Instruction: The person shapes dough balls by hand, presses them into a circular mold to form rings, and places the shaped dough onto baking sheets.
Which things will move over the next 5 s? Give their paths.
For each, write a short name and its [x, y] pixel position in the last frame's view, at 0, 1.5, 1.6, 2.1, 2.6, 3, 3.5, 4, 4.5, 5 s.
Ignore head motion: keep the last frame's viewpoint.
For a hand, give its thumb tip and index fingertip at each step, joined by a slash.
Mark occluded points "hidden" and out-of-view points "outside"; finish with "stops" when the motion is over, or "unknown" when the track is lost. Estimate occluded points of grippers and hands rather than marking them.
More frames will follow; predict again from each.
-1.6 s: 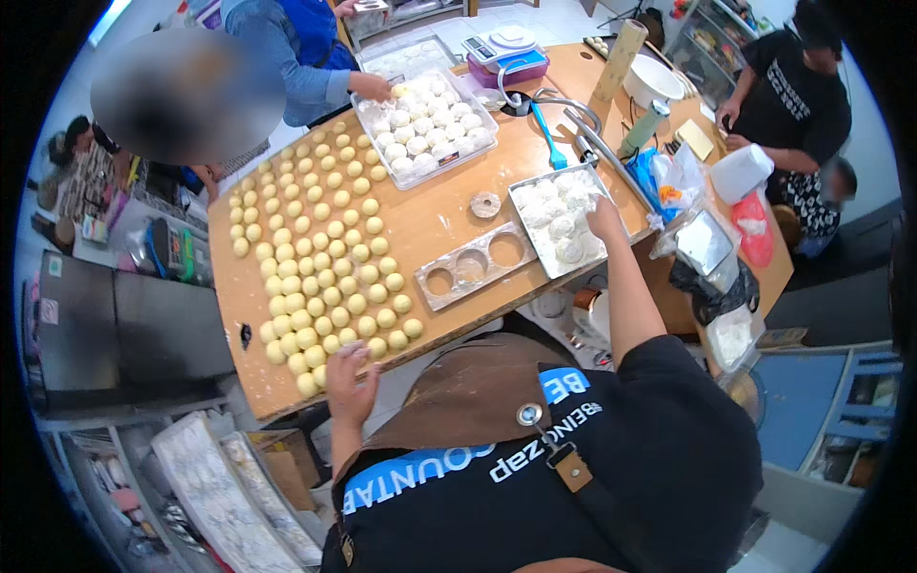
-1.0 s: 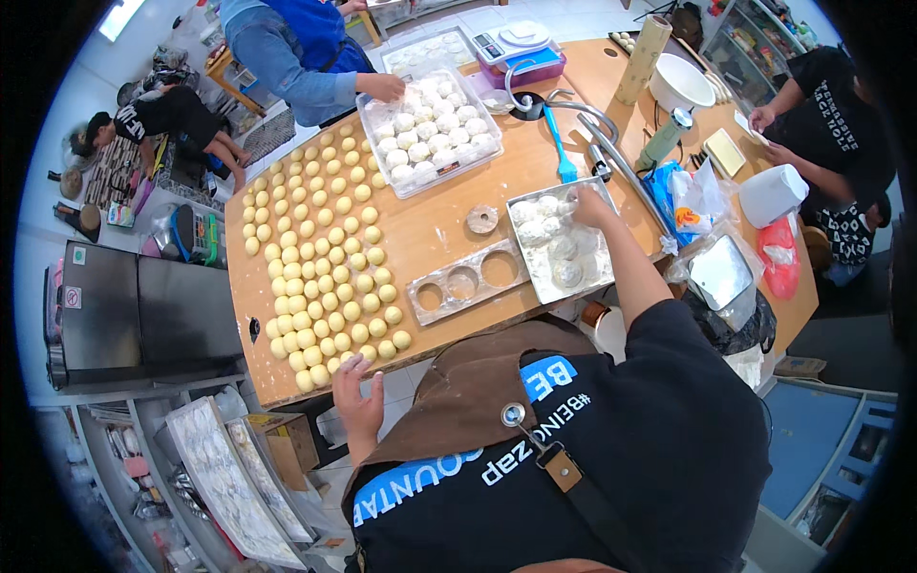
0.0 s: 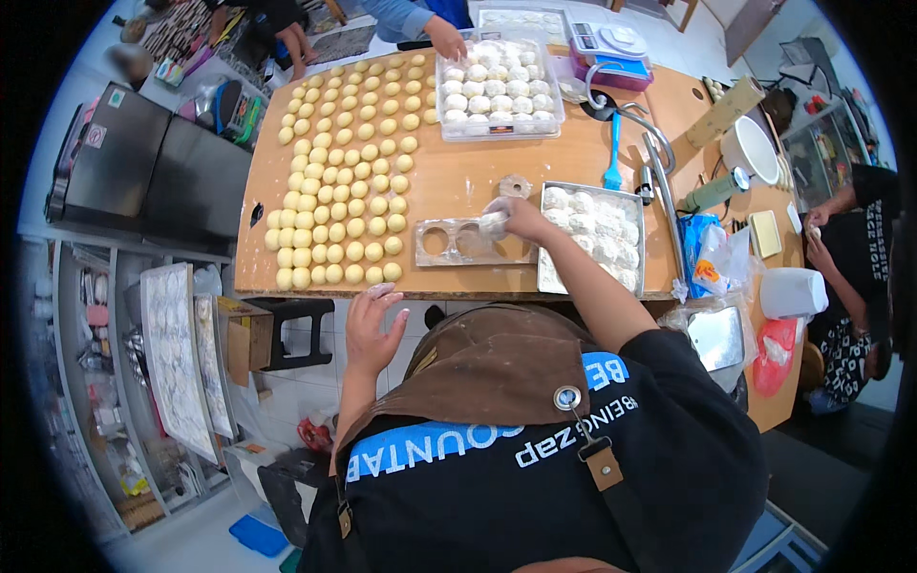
round clear press disc: [514, 188] [478, 232] [472, 235] [474, 242] [474, 243] [500, 212] [470, 242] stops
floured dough piece: [493, 223] [471, 242] stops
left hand: [404, 315]/[398, 300] [453, 267]/[458, 231] stops
right hand: [491, 229]/[484, 214] [490, 240]/[487, 214] [485, 244]/[482, 219] [495, 250]/[484, 232] [491, 249]/[482, 238] [503, 225]/[508, 202] [490, 247]/[480, 237] [494, 245]/[485, 235] [493, 248]/[488, 235] [491, 254]/[483, 237]

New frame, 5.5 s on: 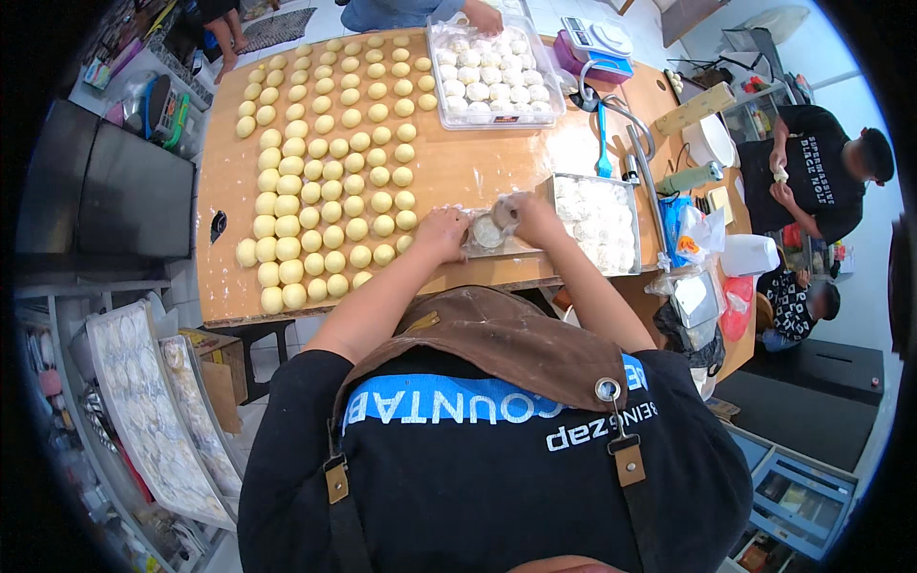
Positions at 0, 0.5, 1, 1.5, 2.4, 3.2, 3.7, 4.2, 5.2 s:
clear three-hole mold plate: [487, 233] [484, 231] [486, 234] [482, 231] [483, 234] [486, 232] [436, 174] [393, 206] [490, 233]
round clear press disc: [504, 213] [484, 230] [507, 210] [485, 229] [523, 179] stops
floured dough piece: [486, 232] [486, 232] [486, 232] [484, 233] [481, 234] [485, 233] [485, 230] [484, 234] [578, 206]
left hand: [464, 258]/[466, 220] [461, 263]/[463, 224] [462, 262]/[466, 218] [459, 261]/[466, 216] [459, 260]/[459, 230] [461, 263]/[470, 218] [416, 247]/[394, 202] [393, 280]/[359, 247] [546, 242]/[526, 189]
right hand: [511, 226]/[509, 209] [501, 239]/[490, 228] [512, 218]/[510, 203] [499, 236]/[492, 228] [501, 240]/[497, 227] [509, 229]/[504, 210] [517, 223]/[511, 211] [491, 229]/[483, 219] [570, 214]/[576, 190]

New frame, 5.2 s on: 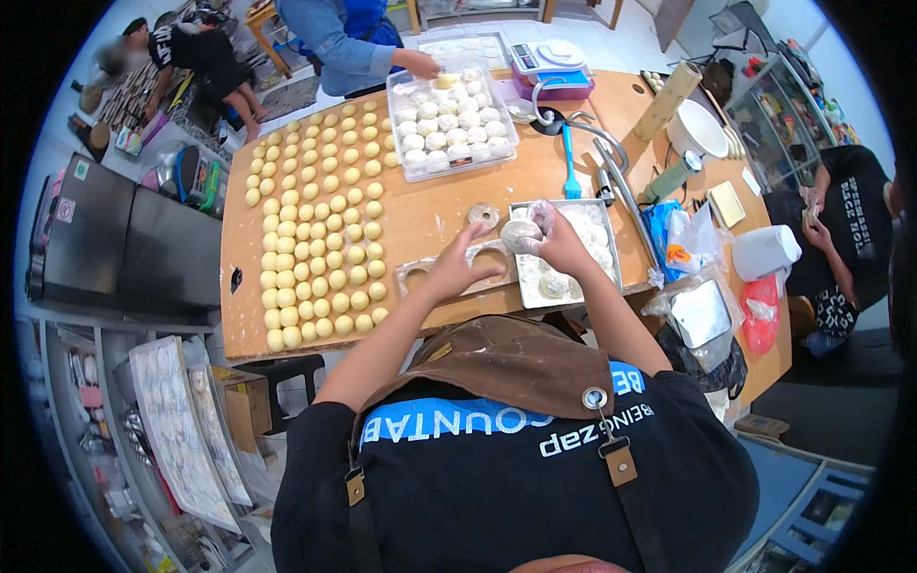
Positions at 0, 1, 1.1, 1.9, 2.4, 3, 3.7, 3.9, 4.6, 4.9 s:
floured dough piece: [520, 235] [560, 223] [556, 226] [543, 233] [543, 230] [539, 221] [363, 285] [308, 355] [236, 477] [212, 475]
left hand: [496, 276]/[475, 227] [542, 215]/[545, 205] [537, 212]/[543, 205] [502, 201]/[528, 214] [498, 196]/[528, 208] [497, 180]/[532, 202] [310, 284]/[350, 269] [263, 355]/[297, 338] [211, 486]/[223, 468] [198, 490]/[203, 471]
right hand: [517, 245]/[524, 219] [555, 223]/[582, 179] [554, 225]/[580, 180] [541, 235]/[539, 209] [547, 197]/[539, 196] [554, 184]/[536, 188] [360, 236]/[353, 245] [288, 326]/[289, 329] [210, 466]/[214, 464] [191, 469]/[197, 471]

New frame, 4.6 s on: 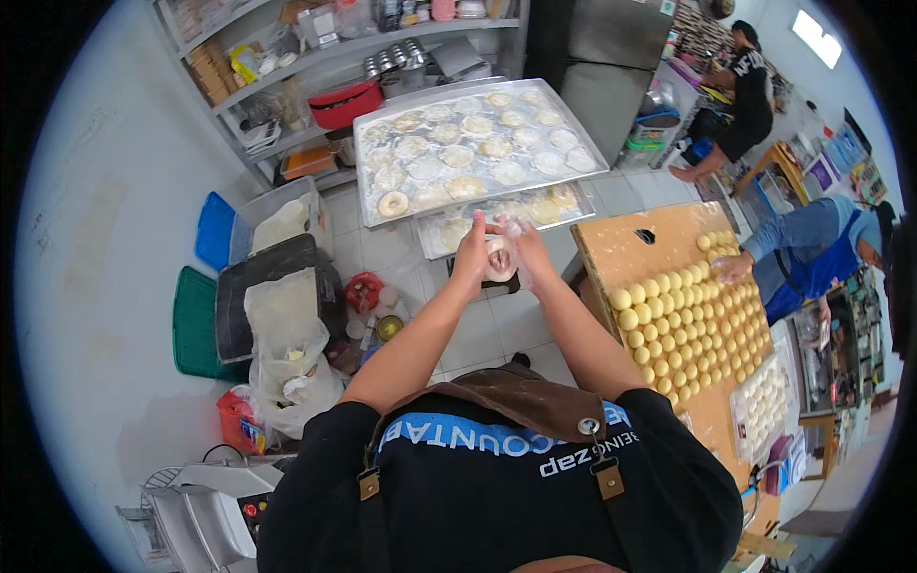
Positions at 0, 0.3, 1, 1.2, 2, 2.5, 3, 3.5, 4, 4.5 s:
floured dough piece: [497, 259] [470, 207] [437, 175] [424, 185] [397, 182] stops
left hand: [472, 212]/[498, 234] [439, 178]/[467, 191] [401, 162]/[432, 164] [394, 156]/[419, 169] [373, 158]/[385, 173] [382, 153]/[386, 171] [386, 203]/[392, 189] [388, 205]/[391, 193] [396, 200]/[391, 171] [391, 174]/[384, 145]
right hand: [505, 219]/[497, 221] [471, 174]/[462, 180] [442, 141]/[433, 149] [413, 154]/[409, 169] [396, 161]/[400, 167] [407, 169]/[411, 167] [417, 192]/[402, 182] [412, 196]/[401, 190] [424, 176]/[418, 159] [433, 151]/[435, 142]

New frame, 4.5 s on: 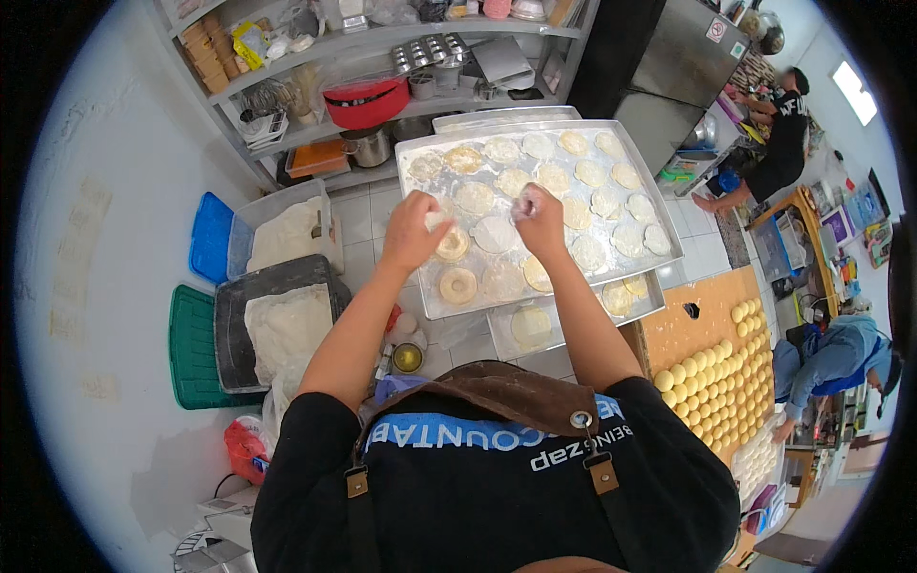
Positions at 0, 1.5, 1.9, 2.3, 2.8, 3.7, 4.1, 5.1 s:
floured dough piece: hidden hidden hidden hidden [678, 558] [677, 559] [699, 552] [676, 499]
left hand: [453, 240]/[441, 195] [689, 395]/[718, 361] [723, 444]/[758, 420] [718, 433]/[753, 411] [703, 471]/[736, 452] [701, 499]/[732, 485] unknown
right hand: [508, 216]/[511, 205] [691, 503]/[700, 497] [663, 550]/[667, 549] outside/[668, 569] [678, 566]/[684, 560] [676, 567]/[685, 558] [704, 563]/[708, 551] [695, 508]/[707, 497]

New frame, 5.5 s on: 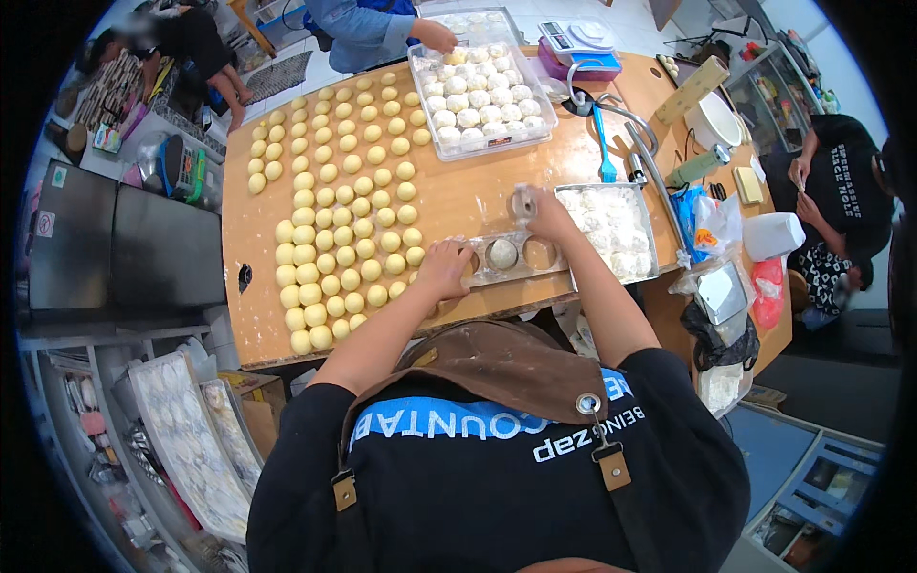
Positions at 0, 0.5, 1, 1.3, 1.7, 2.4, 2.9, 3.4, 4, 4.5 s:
round clear press disc: [523, 205] [496, 256] [497, 253] [496, 257] [496, 257] [514, 238] [497, 257] [520, 225] [559, 242] [500, 253]
right hand: [524, 223]/[518, 191] [515, 267]/[501, 241] [514, 257]/[498, 234] [514, 261]/[500, 245] [510, 259]/[504, 252] [525, 243]/[518, 228] [511, 261]/[504, 252] [524, 248]/[522, 222] [540, 258]/[554, 231] [515, 264]/[507, 241]

